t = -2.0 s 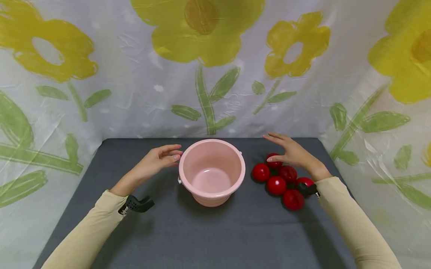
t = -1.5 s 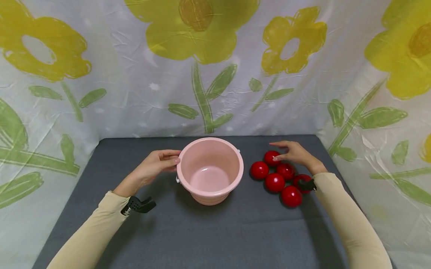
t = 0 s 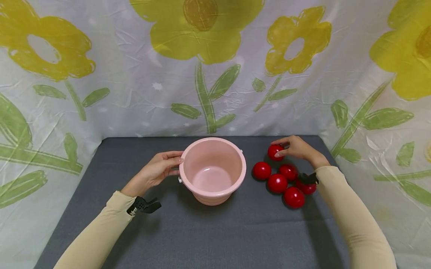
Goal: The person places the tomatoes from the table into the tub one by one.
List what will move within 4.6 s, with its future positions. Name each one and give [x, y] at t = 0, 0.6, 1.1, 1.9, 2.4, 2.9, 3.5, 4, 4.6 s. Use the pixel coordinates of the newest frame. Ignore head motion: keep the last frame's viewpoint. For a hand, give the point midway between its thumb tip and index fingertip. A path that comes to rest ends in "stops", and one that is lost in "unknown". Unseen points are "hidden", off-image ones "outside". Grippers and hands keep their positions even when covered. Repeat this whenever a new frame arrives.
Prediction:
red tomato: [275, 152] [271, 139] [259, 135] [238, 135] [221, 143] [209, 152] [203, 158] [200, 165] [200, 170]
right hand: [270, 150] [264, 136] [252, 132] [231, 131] [213, 138] [201, 147] [195, 154] [192, 161] [191, 166]

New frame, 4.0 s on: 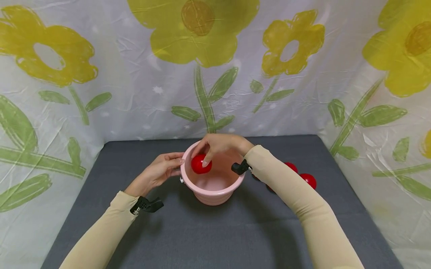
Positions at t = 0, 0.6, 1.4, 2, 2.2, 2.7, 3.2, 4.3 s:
red tomato: [201, 164] [200, 170] [199, 176] [208, 179] stops
right hand: [192, 161] [192, 166] [191, 173] [192, 172] [193, 171] [198, 155] [225, 141] [254, 160]

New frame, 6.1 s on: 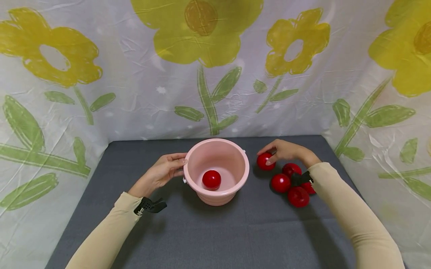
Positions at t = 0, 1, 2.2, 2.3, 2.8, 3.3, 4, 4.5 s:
red tomato: [266, 161] [262, 144] [227, 143] [223, 145] [210, 151] [205, 158] [204, 168] [215, 189]
right hand: [257, 158] [255, 140] [218, 138] [215, 140] [201, 145] [197, 154] [196, 165] [196, 164]

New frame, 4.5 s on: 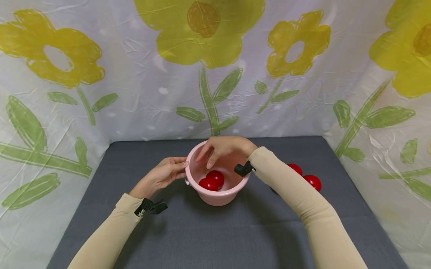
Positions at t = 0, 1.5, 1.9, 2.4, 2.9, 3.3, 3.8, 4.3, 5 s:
red tomato: [294, 170] [294, 170] [294, 170] [294, 170] [294, 170] [293, 173] [294, 171] [295, 159] [283, 151]
right hand: [197, 165] [258, 141] [274, 147] [282, 158] [285, 165] [285, 168] [286, 166] [287, 155] [274, 146]

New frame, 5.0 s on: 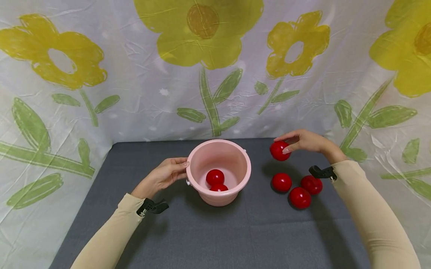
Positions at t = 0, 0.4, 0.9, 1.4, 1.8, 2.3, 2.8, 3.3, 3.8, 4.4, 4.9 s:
red tomato: [280, 150] [270, 145] [254, 140] [235, 142] [221, 145] [210, 153] [207, 163] [206, 167] [206, 172] [208, 185] [208, 185]
right hand: [274, 146] [264, 140] [248, 134] [228, 137] [214, 141] [202, 148] [198, 159] [197, 164] [197, 168] [198, 161] [213, 140]

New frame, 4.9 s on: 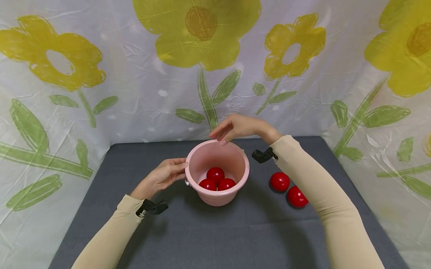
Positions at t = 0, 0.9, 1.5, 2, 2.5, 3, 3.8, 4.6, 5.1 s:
red tomato: [279, 182] [279, 182] [279, 182] [279, 182] [280, 182] [279, 181] [279, 166] [268, 148] [255, 143]
right hand: [212, 140] [254, 143] [268, 163] [271, 173] [272, 177] [272, 176] [272, 160] [261, 141] [249, 136]

